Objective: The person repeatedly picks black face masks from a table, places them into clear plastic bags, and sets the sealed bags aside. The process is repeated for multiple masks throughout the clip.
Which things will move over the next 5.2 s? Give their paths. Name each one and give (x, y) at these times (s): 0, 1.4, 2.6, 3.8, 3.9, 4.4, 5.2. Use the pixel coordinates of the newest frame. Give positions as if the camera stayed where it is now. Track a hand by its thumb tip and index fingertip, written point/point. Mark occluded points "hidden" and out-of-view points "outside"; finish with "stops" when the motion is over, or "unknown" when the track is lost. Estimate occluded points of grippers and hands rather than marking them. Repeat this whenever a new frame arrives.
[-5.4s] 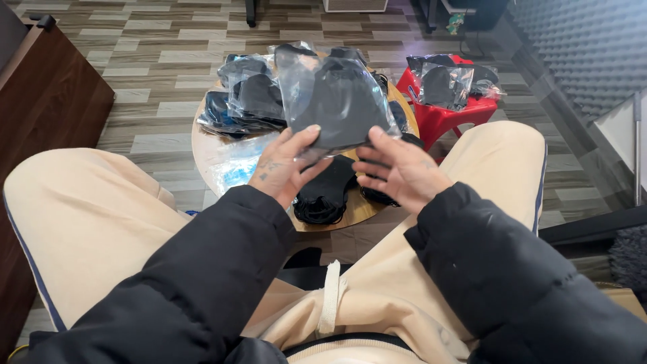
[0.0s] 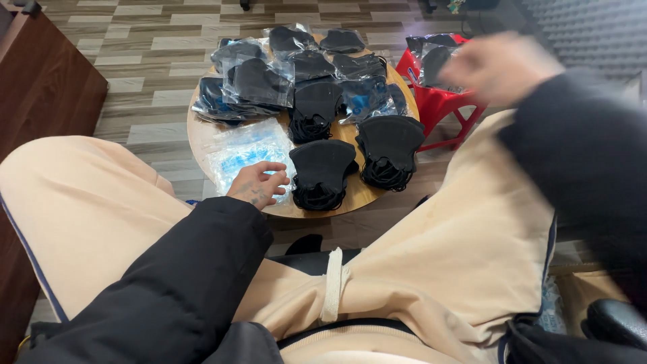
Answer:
bunch of black face masks: (390, 140) (393, 134) (296, 175) (300, 175) (300, 175) (298, 173) (317, 172)
black face mask: hidden hidden (390, 137) (391, 136) (389, 136) (396, 122) (321, 170)
left hand: (285, 170)/(287, 168) (304, 163)/(301, 159) (300, 155)/(286, 165) (300, 158)/(283, 166) (301, 158)/(284, 166) (297, 152)/(283, 163) (295, 123)/(315, 150)
right hand: (456, 63)/(459, 75) (425, 120)/(421, 112) (389, 165)/(394, 144) (401, 151)/(405, 147) (407, 147)/(408, 145) (424, 124)/(422, 117) (348, 165)/(347, 165)

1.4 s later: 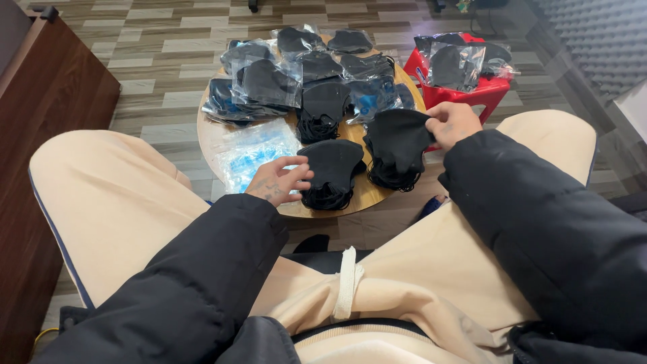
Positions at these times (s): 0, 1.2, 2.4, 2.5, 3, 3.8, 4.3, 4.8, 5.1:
bunch of black face masks: (398, 136) (301, 177) (304, 178) (304, 178) (302, 176) (321, 175) (327, 171) (329, 172) (319, 174)
black face mask: hidden (395, 139) (396, 138) (394, 138) (401, 124) (325, 173) hidden hidden hidden
left hand: (308, 166)/(305, 162) (304, 158)/(291, 168) (304, 161)/(287, 169) (305, 160)/(289, 169) (301, 155)/(287, 165) (298, 127)/(319, 153) (292, 132)/(309, 130) (298, 128)/(318, 134) (313, 159)/(303, 168)
right hand: (430, 122)/(426, 114) (395, 168)/(399, 147) (407, 153)/(410, 149) (413, 149)/(414, 147) (430, 126)/(428, 120) (352, 168)/(352, 168) (351, 154)/(350, 166) (348, 152)/(347, 164) (360, 148)/(358, 151)

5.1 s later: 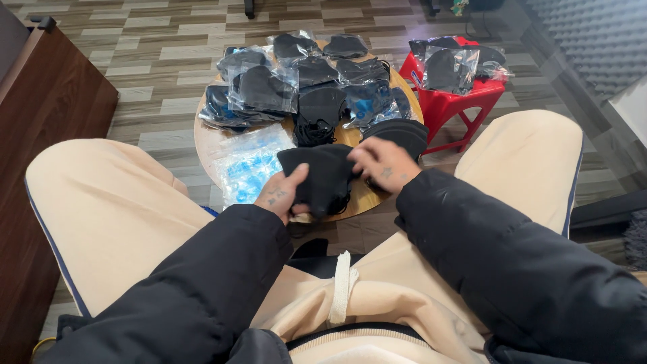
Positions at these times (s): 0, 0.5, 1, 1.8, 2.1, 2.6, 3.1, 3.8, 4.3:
bunch of black face masks: (315, 177) (302, 178) (303, 178) (304, 178) (303, 177) (314, 178) (319, 178) (328, 173) (323, 177)
black face mask: (396, 136) (396, 136) (396, 136) (391, 143) (391, 134) (322, 178) (324, 178) hidden hidden
left hand: (309, 162)/(300, 171) (298, 164)/(284, 172) (298, 165)/(284, 172) (298, 165)/(284, 171) (299, 163)/(285, 170) (318, 157)/(312, 164) (316, 156)/(306, 167) (293, 142)/(308, 137) (314, 159)/(312, 169)
right hand: (356, 150)/(354, 153) (394, 164)/(401, 145) (397, 165)/(402, 153) (416, 143)/(420, 130) (417, 128)/(417, 123) (346, 173)/(346, 166) (345, 167)/(345, 180) (346, 156)/(344, 169) (349, 153)/(347, 165)

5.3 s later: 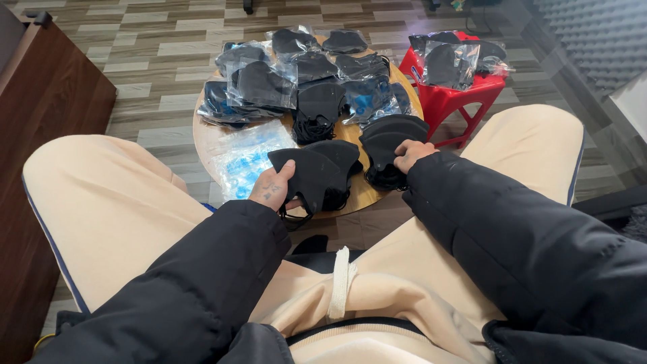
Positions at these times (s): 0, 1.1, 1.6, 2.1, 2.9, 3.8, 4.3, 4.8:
bunch of black face masks: (305, 176) (314, 175) (318, 177) (327, 170) (302, 176) (304, 176) stops
black face mask: (391, 139) (321, 172) (323, 177) hidden hidden hidden hidden hidden
black face mask: hidden (392, 135) (392, 135) (392, 135) (392, 135) (392, 135) (392, 139) (324, 167)
left hand: (290, 161)/(282, 168) (312, 150)/(303, 163) (315, 145)/(306, 163) (288, 135)/(305, 129) (292, 159)/(284, 171) (290, 159)/(281, 167) (289, 160)/(279, 167) (304, 151)/(303, 162)
right hand: (397, 160)/(398, 151) (348, 163)/(348, 154) (348, 166)/(348, 176) (346, 153)/(344, 165) (377, 147)/(379, 144) (396, 160)/(399, 149) (423, 128)/(425, 116) (355, 154)/(354, 148)

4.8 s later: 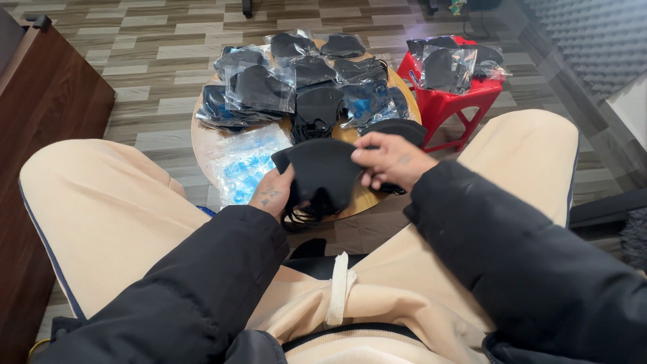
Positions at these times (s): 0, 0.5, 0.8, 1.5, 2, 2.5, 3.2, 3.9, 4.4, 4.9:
bunch of black face masks: (306, 177) (319, 179) (322, 180) (326, 178) (303, 178) (304, 178) (305, 178) (313, 180) (320, 180) (327, 174)
black face mask: hidden (390, 139) (390, 139) (390, 139) (390, 139) (390, 139) (390, 142) (322, 179) (324, 181) hidden
left hand: (304, 154)/(303, 164) (298, 137)/(309, 156) (317, 142)/(310, 160) (315, 143)/(323, 156) (287, 163)/(279, 173) (288, 163)/(278, 172) (289, 162)/(281, 171) (319, 160)/(307, 170) (320, 146)/(306, 166) (290, 139)/(307, 134)
right hand: (355, 157)/(354, 151) (347, 169)/(347, 177) (343, 162)/(342, 171) (342, 154)/(339, 166) (388, 151)/(392, 136) (390, 166)/(393, 156) (416, 133)/(419, 120) (349, 172)/(348, 162) (346, 164)/(347, 177) (346, 153)/(344, 169)

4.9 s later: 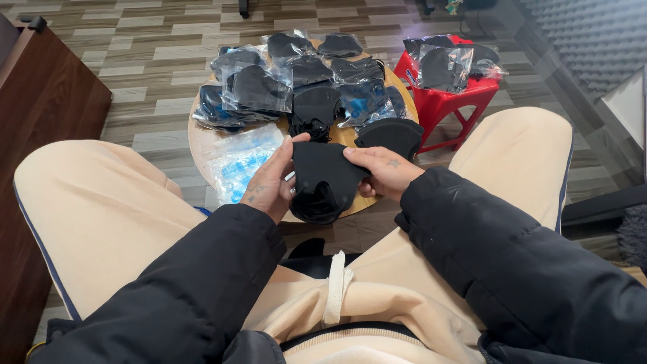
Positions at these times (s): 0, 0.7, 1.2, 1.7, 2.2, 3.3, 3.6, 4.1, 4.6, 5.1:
bunch of black face masks: (325, 174) (301, 180) (302, 179) (304, 180) (303, 178) (319, 181) (325, 180) (324, 176) (312, 178) (303, 179)
black face mask: (390, 138) (390, 138) (390, 138) (390, 138) (391, 137) (323, 181) (326, 180) hidden hidden hidden
left hand: (287, 138)/(305, 133) (294, 160)/(284, 172) (289, 163)/(277, 171) (292, 165)/(280, 173) (295, 160)/(283, 168) (307, 146)/(302, 166) (304, 141)/(310, 155) (286, 138)/(307, 134) (301, 157)/(294, 169) (292, 162)/(280, 171)
right hand: (344, 152)/(342, 168) (371, 141)/(375, 143) (391, 164)/(394, 148) (394, 167)/(398, 156) (427, 126)/(426, 116) (346, 167)/(347, 178) (343, 159)/(342, 171) (338, 153)/(336, 167) (357, 147)/(358, 152) (388, 162)/(392, 143)

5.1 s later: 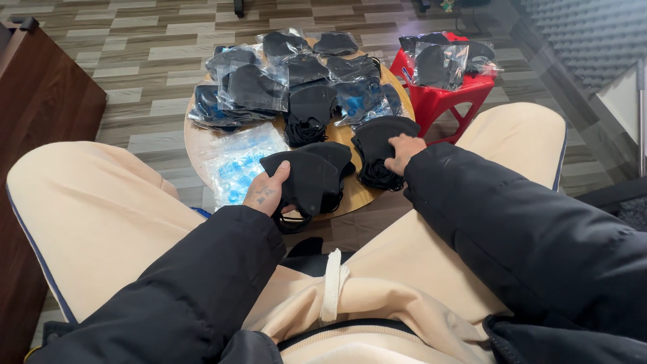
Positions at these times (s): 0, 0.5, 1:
right hand: (386, 160)/(390, 140) (389, 162)/(392, 151) (397, 155)/(403, 151)

